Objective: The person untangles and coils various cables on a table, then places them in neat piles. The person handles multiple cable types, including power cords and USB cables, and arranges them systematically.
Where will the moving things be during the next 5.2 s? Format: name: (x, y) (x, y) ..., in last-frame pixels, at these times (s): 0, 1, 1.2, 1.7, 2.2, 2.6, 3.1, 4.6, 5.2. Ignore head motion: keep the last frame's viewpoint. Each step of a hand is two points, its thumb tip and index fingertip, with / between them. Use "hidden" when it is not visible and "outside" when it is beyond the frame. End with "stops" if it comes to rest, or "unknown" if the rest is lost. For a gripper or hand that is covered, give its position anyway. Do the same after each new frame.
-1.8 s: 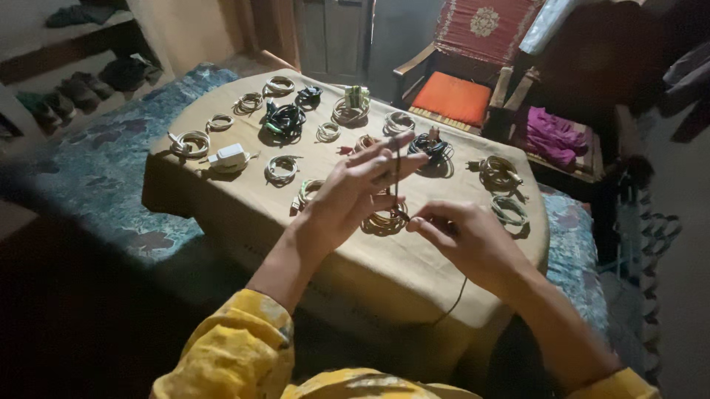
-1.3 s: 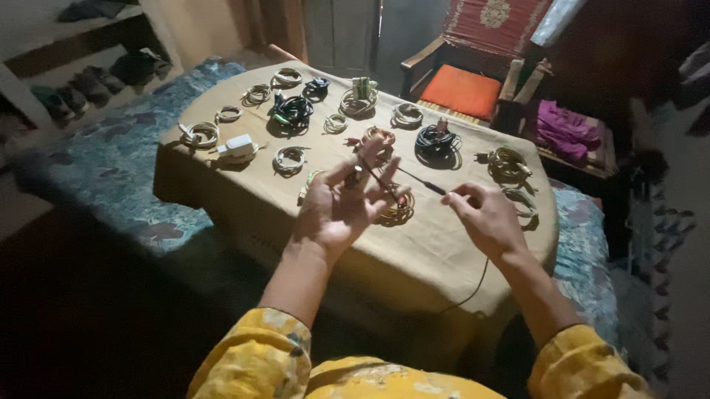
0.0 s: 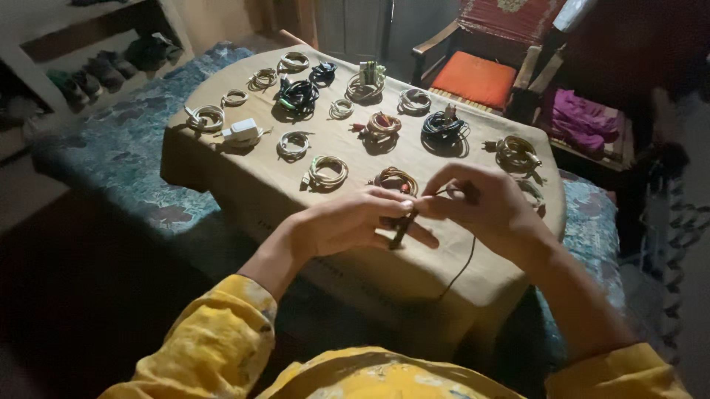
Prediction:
thin black cable: (404, 223) (424, 214) (428, 229) (395, 172) (457, 206) (432, 179) (452, 187) (448, 211) (425, 204)
left hand: (410, 201)/(435, 211) (439, 193)/(454, 206) (426, 196)/(457, 203) (372, 142)/(415, 141) (454, 172)/(490, 181) (432, 142)/(456, 147) (439, 155)/(479, 154) (443, 178)/(442, 202) (404, 174)/(403, 192)
right hand: (424, 205)/(428, 198) (451, 197)/(456, 187) (455, 195)/(458, 191) (440, 218)/(435, 212) (492, 182)/(481, 185) (460, 223)/(454, 222) (487, 188)/(469, 192) (463, 206)/(456, 182) (480, 179)/(464, 168)

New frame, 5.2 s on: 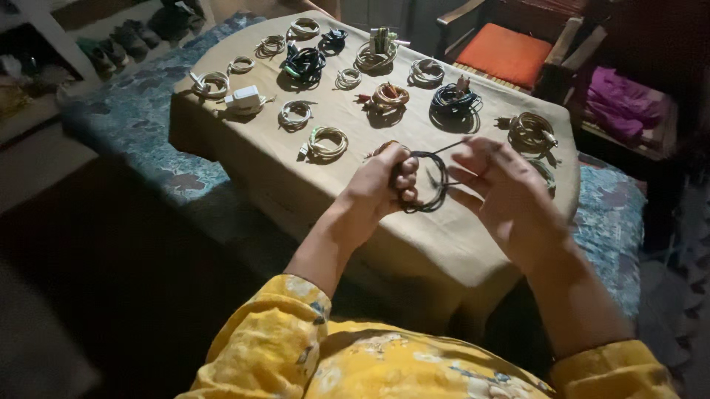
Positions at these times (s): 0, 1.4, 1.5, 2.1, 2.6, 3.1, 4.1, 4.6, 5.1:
thin black cable: (423, 182) (425, 180) (422, 183) (404, 176) (408, 169) (416, 163) (400, 191) (381, 186) (367, 185)
left hand: (403, 148)/(400, 167) (401, 152)/(404, 171) (399, 155)/(401, 174) (378, 147)/(388, 171) (384, 147)/(391, 162) (386, 158)/(407, 167) (374, 177)/(399, 177) (372, 176)/(369, 184) (370, 178)/(374, 180)
right hand: (482, 156)/(468, 144) (459, 169)/(449, 174) (454, 167)/(446, 178) (444, 198)/(447, 169) (431, 193)/(421, 191) (450, 164)/(439, 161) (423, 191)/(420, 191) (393, 191)/(391, 196) (382, 195)/(380, 199)

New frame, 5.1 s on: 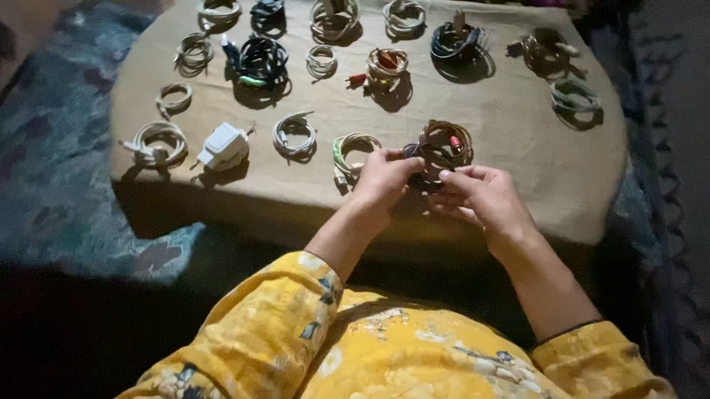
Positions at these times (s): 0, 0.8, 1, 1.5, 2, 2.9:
thin black cable: (425, 168) (433, 192) (431, 189) (397, 181) (397, 181) hidden
pale grey coiled cable: (575, 98) (575, 98) (575, 98) (575, 98) (545, 98) (464, 70)
left hand: (420, 159)/(417, 158) (418, 179)/(408, 158) (417, 182)/(402, 156) (479, 140)/(461, 133) (529, 107)/(520, 119) (447, 88)/(448, 91)
right hand: (449, 174)/(445, 178) (442, 196)/(452, 196) (440, 191)/(452, 193) (524, 148)/(530, 151) (562, 106)/(563, 118) (486, 85)/(479, 89)

